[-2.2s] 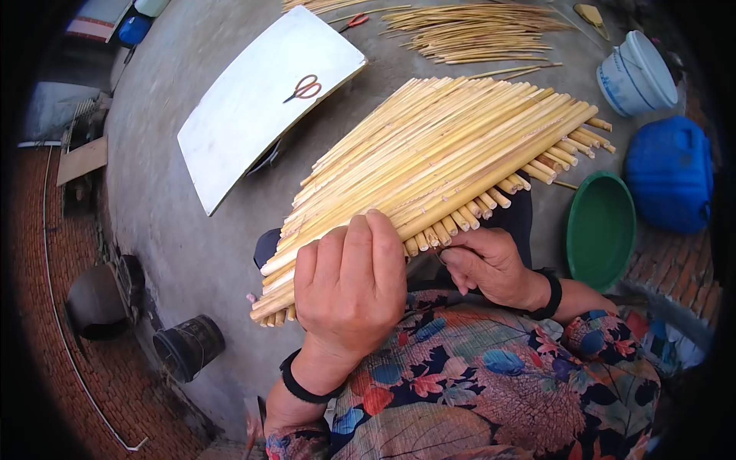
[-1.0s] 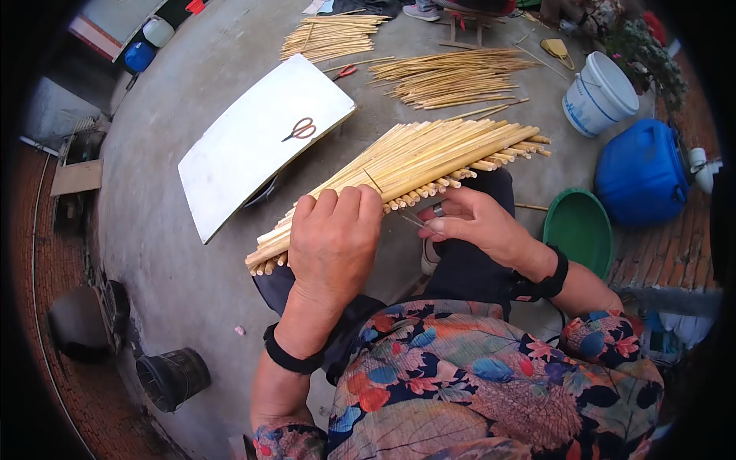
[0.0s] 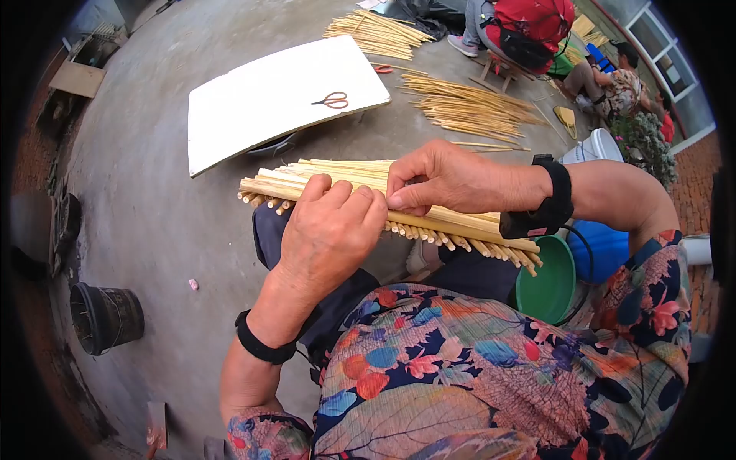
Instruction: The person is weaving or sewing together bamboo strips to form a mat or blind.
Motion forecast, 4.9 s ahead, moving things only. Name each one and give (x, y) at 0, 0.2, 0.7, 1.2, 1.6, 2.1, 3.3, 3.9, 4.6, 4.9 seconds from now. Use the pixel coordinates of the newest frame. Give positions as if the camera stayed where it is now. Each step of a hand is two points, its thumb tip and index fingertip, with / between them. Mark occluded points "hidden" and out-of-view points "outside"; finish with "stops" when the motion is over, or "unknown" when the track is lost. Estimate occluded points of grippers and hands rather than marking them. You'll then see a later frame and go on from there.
woven bamboo stalk mat: (389, 205) (379, 212) (385, 212) (369, 214) (366, 213) (359, 206) (353, 211) (365, 211) (357, 212) (356, 211)
needle with pink-white thread: (388, 200) (381, 204) (419, 112) (410, 156) (397, 183) (377, 228) (371, 186) (416, 196) (395, 177) (391, 168)
left hand: (370, 213)/(367, 209) (360, 219)/(355, 216) (348, 226)/(351, 212) (341, 240)/(345, 224) (344, 238)/(345, 223) (342, 243)/(345, 224) (328, 244)/(335, 218) (314, 245)/(320, 228) (308, 244)/(315, 235) (308, 244)/(312, 231)
right hand: (390, 203)/(401, 209) (381, 189)/(390, 199) (427, 16)/(401, 31) (380, 94)/(377, 97) (384, 222)/(366, 212) (379, 208)/(382, 208) (380, 156)/(401, 190) (471, 135)/(465, 133) (453, 51)/(441, 61) (436, 25)/(415, 28)

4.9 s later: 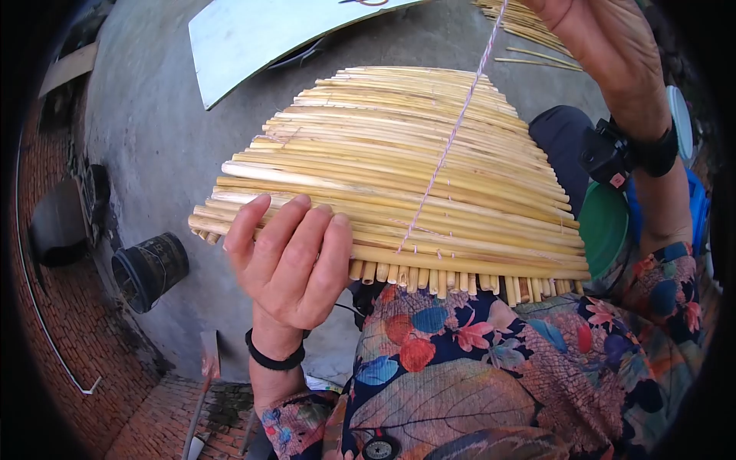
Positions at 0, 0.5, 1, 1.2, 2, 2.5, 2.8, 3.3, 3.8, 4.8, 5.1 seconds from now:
woven bamboo stalk mat: (403, 184) (397, 182) (393, 181) (392, 181) (385, 182) (395, 194) (410, 195) (424, 206) (422, 211) (415, 78) (416, 104)
needle with pink-white thread: (458, 124) (406, 242) (411, 242) (412, 242) (423, 230) (436, 198) (446, 182) (447, 192) (437, 198) hidden hidden
left hand: (337, 233)/(340, 220) (338, 241)/(344, 223) (340, 240)/(345, 226) (340, 240)/(345, 226) (356, 225)/(360, 201) (391, 224)/(369, 187) (392, 230)/(379, 188) (397, 229)/(387, 197) (393, 230)/(381, 196) (444, 44)/outside (439, 66)/(439, 20)

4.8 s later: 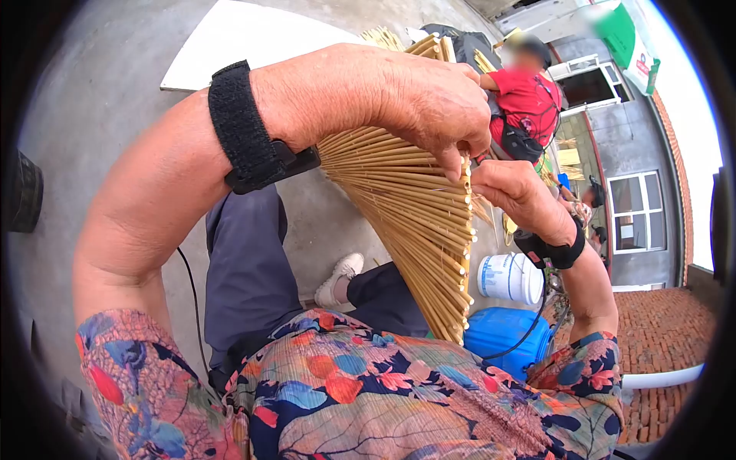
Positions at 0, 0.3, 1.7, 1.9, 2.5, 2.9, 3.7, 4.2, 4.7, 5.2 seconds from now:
woven bamboo stalk mat: (408, 195) (405, 212) (423, 226) (426, 230) (459, 210) (478, 189) (432, 192) (438, 198) (448, 198) (440, 188)
needle with pink-white thread: hidden hidden (429, 235) (429, 233) (442, 220) (482, 188) (482, 139) (471, 133) (501, 193) (504, 236)
left hand: (446, 185)/(450, 153) (442, 197)/(453, 171) (432, 230)/(442, 197) (437, 227)/(444, 196) (455, 209)/(464, 180) (490, 172)/(496, 148) (458, 111)/(429, 88) (465, 119)/(440, 97) (480, 126)/(447, 107) (465, 112)/(428, 94)
right hand: (473, 193)/(468, 186) (469, 203)/(464, 194) (443, 244)/(465, 175) (437, 237)/(460, 176) (476, 241)/(504, 169) (542, 286)/(571, 255) (491, 143)/(469, 157) (470, 136)/(463, 161) (513, 226)/(503, 231) (509, 281)/(511, 270)

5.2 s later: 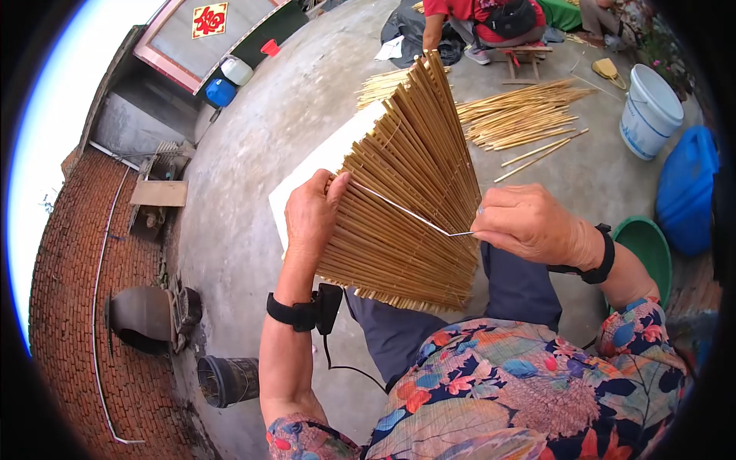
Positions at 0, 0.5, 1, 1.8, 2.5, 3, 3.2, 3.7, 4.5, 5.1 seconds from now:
woven bamboo stalk mat: (403, 207) (408, 208) (411, 205) (411, 191) (415, 172) (409, 184) (407, 186) (411, 189) (405, 193) (403, 197)
needle with pink-white thread: (420, 217) (372, 186) (368, 190) (366, 203) (361, 194) (357, 194) (388, 208) (391, 239) (425, 164) (431, 155)
left hand: (345, 173)/(332, 186) (353, 168)/(341, 173) (354, 169)/(341, 171) (347, 173)/(337, 167) (347, 177)/(335, 173) (342, 177)/(330, 177) (342, 180)/(331, 176) (363, 141)/(347, 143) (344, 142)/(340, 160) (344, 197)/(332, 192)
right hand: (480, 231)/(476, 221) (377, 196)/(387, 177) (386, 189)/(388, 202) (385, 226)/(391, 221) (321, 250)/(341, 249) (351, 260)/(363, 251) (423, 244)/(430, 231) (429, 285)/(438, 272) (484, 160)/(486, 155) (492, 142)/(496, 140)

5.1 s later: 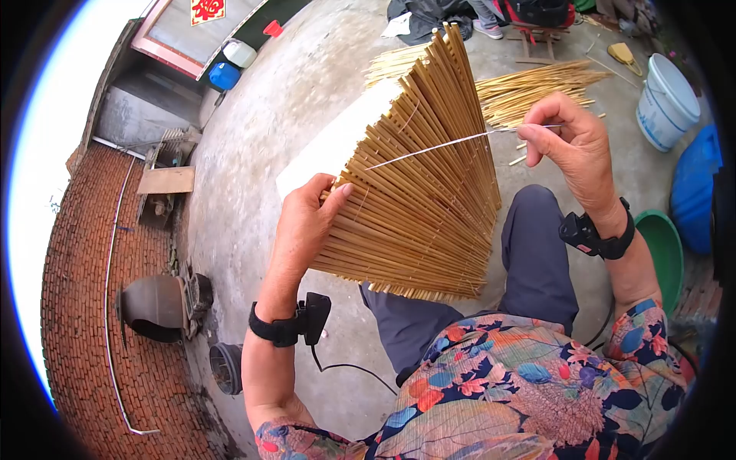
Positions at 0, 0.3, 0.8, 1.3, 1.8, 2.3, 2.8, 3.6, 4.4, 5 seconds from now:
woven bamboo stalk mat: (416, 186) (423, 183) (430, 181) (434, 173) (438, 172) (437, 171) (446, 171) (515, 171) (498, 246) (494, 248)
needle with pink-white thread: (449, 144) (464, 116) (407, 197) (392, 185) (396, 185) (400, 186) (403, 187) (499, 223) hidden hidden
left hand: (352, 187)/(339, 181) (355, 178)/(340, 180) (363, 159)/(351, 171) (366, 158)/(355, 175) (368, 159)/(355, 176) (368, 159)/(355, 176) (380, 164)/(360, 183) (469, 197)/(454, 188) (449, 318)/(459, 296) (447, 310)/(455, 290)
right hand: (518, 131)/(522, 129) (533, 77)/(519, 75) (421, 177)/(411, 172) (411, 187)/(395, 170) (411, 187)/(395, 167) unknown

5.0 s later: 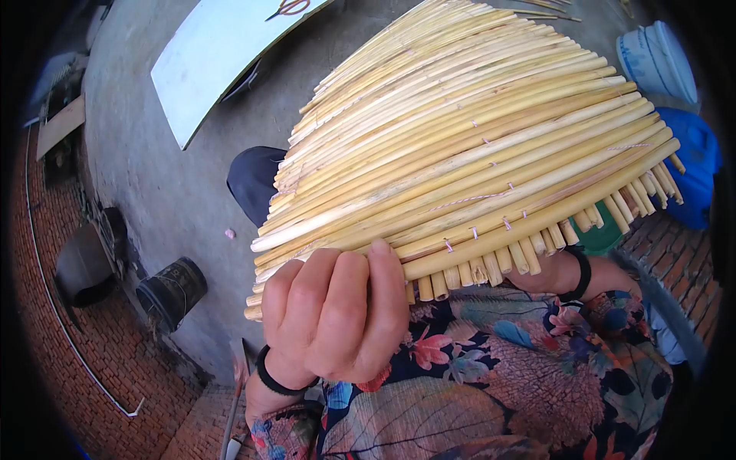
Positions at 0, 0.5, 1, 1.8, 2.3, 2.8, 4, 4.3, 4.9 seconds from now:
woven bamboo stalk mat: (454, 155) (454, 153) (449, 148) (469, 140) (481, 127) (485, 125) (355, 177) (354, 207) (331, 224)
needle with pink-white thread: hidden hidden hidden hidden (472, 243) (470, 244) (328, 155) (353, 193) (272, 260)
left hand: (366, 259)/(379, 236) (379, 265)/(384, 235) (390, 271)/(390, 240) (404, 244)/(408, 208) (412, 230)/(419, 193) (415, 227)/(426, 194) (312, 201)/(306, 171) (315, 233)/(305, 210) (299, 234)/(285, 225)
right hand: (472, 268)/(449, 260) (469, 274)/(453, 257) (465, 270)/(451, 252) (460, 240)/(445, 214) (480, 223)/(467, 232) (474, 216)/(463, 211) (377, 177)/(395, 156) (329, 210)/(363, 206) unknown

